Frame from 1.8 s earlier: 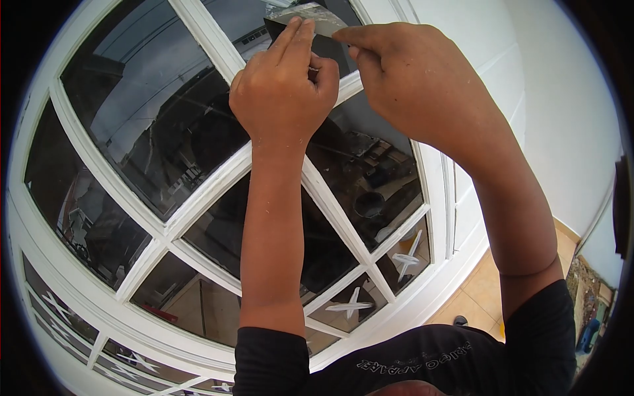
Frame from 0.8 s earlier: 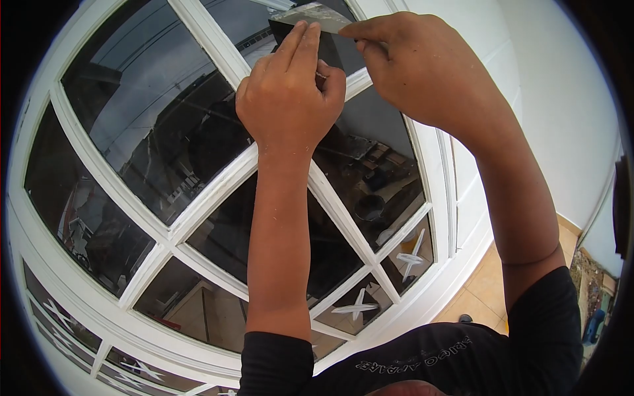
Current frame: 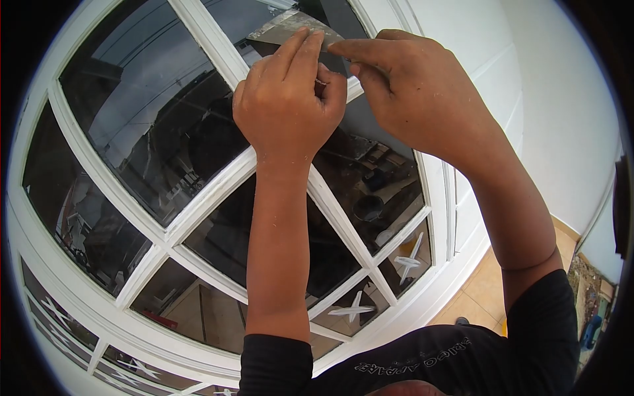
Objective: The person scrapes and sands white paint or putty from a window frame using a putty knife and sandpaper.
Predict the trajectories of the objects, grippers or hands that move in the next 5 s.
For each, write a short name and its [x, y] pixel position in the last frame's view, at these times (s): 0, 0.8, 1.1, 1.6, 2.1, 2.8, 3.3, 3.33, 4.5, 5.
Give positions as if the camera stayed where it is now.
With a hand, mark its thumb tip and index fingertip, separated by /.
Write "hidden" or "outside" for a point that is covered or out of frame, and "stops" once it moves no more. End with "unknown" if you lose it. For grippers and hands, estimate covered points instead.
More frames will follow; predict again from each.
metal putty knife: [315, 32] [301, 24] [299, 21] [320, 32] [327, 25] [340, 15] [334, 11] [333, 11] [319, 20] [330, 16]
reddish-brown sandpaper piece: [321, 87] [317, 87] [317, 87] [325, 96] [328, 96] [341, 100] [337, 97] [336, 96] hidden hidden
left hand: [311, 66]/[318, 35] [317, 67]/[310, 27] [316, 68]/[309, 25] [318, 76]/[319, 33] [323, 79]/[327, 33] [332, 82]/[340, 28] [328, 80]/[336, 26] [329, 80]/[336, 26] [317, 80]/[323, 32] [319, 80]/[324, 34]
right hand: [367, 68]/[348, 55] [353, 55]/[332, 42] [350, 55]/[330, 41] [364, 68]/[354, 57] [372, 53]/[354, 39] [388, 34]/[366, 26] [385, 35]/[361, 28] [385, 35]/[361, 29] [367, 47]/[347, 39] [377, 33]/[354, 27]

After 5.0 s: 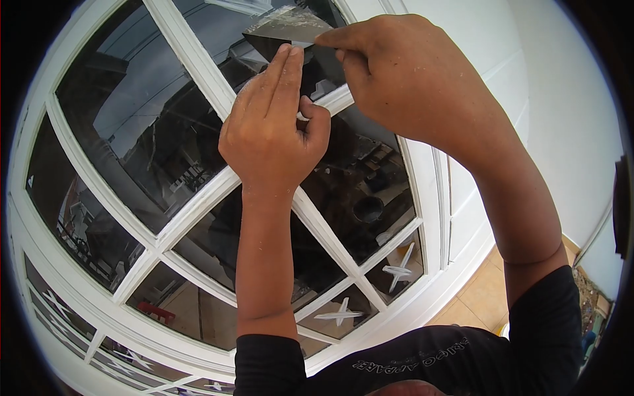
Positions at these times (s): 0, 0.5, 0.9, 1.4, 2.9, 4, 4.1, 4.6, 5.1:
metal putty knife: [305, 30] [308, 22] [574, 188] hidden [545, 292] [527, 305] [530, 294] [530, 258] [522, 112]
reddish-brown sandpaper piece: hidden hidden hidden hidden [516, 273] [510, 281] [496, 267] [452, 291] [259, 216]
left hand: [297, 98]/[299, 49] [296, 101]/[301, 54] [291, 104]/[301, 63] [297, 67]/[291, 26] [515, 266]/[515, 262] [508, 270]/[504, 272] [497, 257]/[494, 259] [439, 290]/[441, 282] [273, 203]/[257, 212]
right hand: [353, 48]/[332, 39] [359, 45]/[341, 35] [555, 228]/[562, 213] [523, 348]/[525, 347] [551, 295]/[546, 303] [540, 311]/[541, 297] [542, 309]/[542, 294] [538, 278]/[539, 263] [554, 158]/[547, 129]

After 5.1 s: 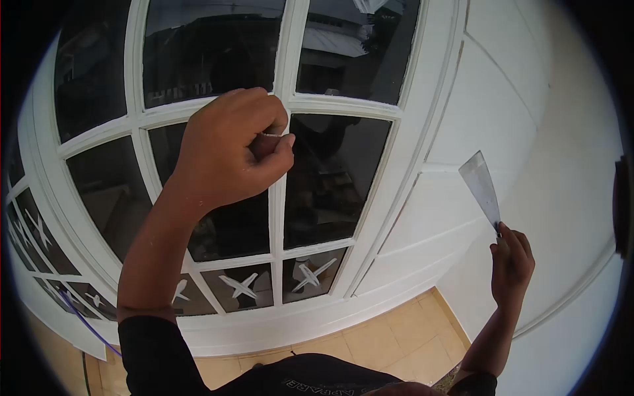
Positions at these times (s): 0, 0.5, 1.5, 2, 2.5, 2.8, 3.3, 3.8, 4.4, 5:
metal putty knife: [488, 203] [407, 42] [403, 40] [409, 40] [411, 42] [410, 35] [412, 45] [411, 36] [414, 43] [413, 35]
left hand: [282, 142]/[268, 139] [346, 72]/[393, 43] [355, 69]/[391, 36] [351, 72]/[396, 43] [349, 74]/[396, 44] stops
right hand: [495, 248]/[500, 224] [439, 84]/[432, 65] [429, 79]/[421, 61] [431, 76]/[426, 60] [437, 76]/[429, 59] [434, 68]/[430, 53] [434, 73]/[428, 58] [435, 65]/[428, 49] stops

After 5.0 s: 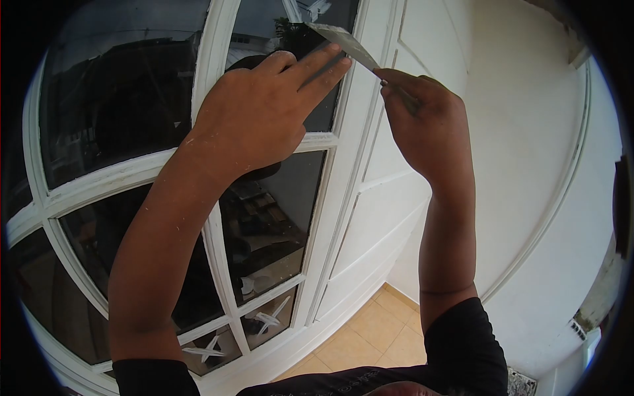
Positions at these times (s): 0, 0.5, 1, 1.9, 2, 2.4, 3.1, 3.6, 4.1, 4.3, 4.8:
metal putty knife: [359, 52] [349, 46] [345, 55] [350, 55] [349, 51] [344, 50] [343, 55] [346, 53] [346, 53] [347, 45] [387, 80]
left hand: [279, 109]/[338, 62] [281, 112]/[340, 62] [280, 113]/[341, 61] [275, 107]/[339, 63] [276, 107]/[340, 62] [278, 107]/[345, 65] [276, 107]/[347, 70] [276, 106]/[348, 70] [277, 109]/[346, 70] [276, 108]/[345, 70] [280, 112]/[340, 80]
right hand: [388, 87]/[379, 70] [379, 91]/[369, 70] [372, 104]/[362, 84] [378, 100]/[368, 81] [378, 98]/[367, 78] [374, 101]/[363, 82] [373, 102]/[362, 82] [378, 98]/[367, 78] [379, 100]/[368, 79] [379, 91]/[369, 71] [413, 137]/[410, 113]

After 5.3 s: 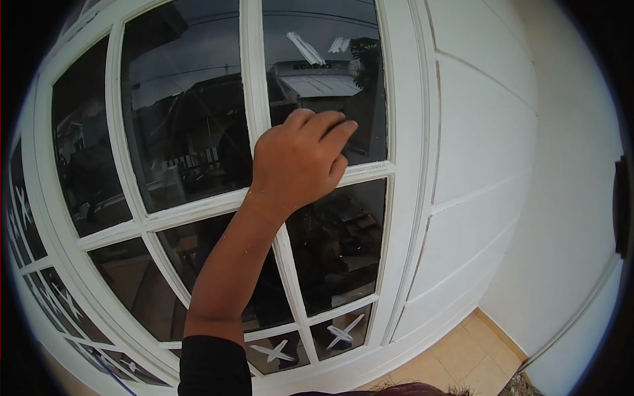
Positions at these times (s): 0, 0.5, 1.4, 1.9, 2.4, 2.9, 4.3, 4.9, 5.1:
metal putty knife: hidden hidden [458, 349] [485, 342] [479, 345] [483, 337] [433, 336] [397, 350] [396, 348]
reddish-brown sandpaper piece: hidden hidden [416, 325] [446, 323] [450, 326] [453, 330] [370, 356] [354, 362] [354, 362]
left hand: [327, 147]/[348, 123] [335, 117]/[346, 77] [423, 320]/[420, 307] [447, 319]/[441, 310] [450, 322]/[448, 316] [450, 325]/[450, 320] [399, 332]/[400, 329] [378, 326]/[381, 328] [375, 321]/[380, 329]
right hand: [459, 358]/[462, 356] outside [464, 361]/[459, 361] [487, 355]/[487, 351] [488, 360]/[486, 350] [488, 355]/[487, 345] [445, 352]/[448, 342] [422, 357]/[412, 353] [420, 357]/[411, 353]

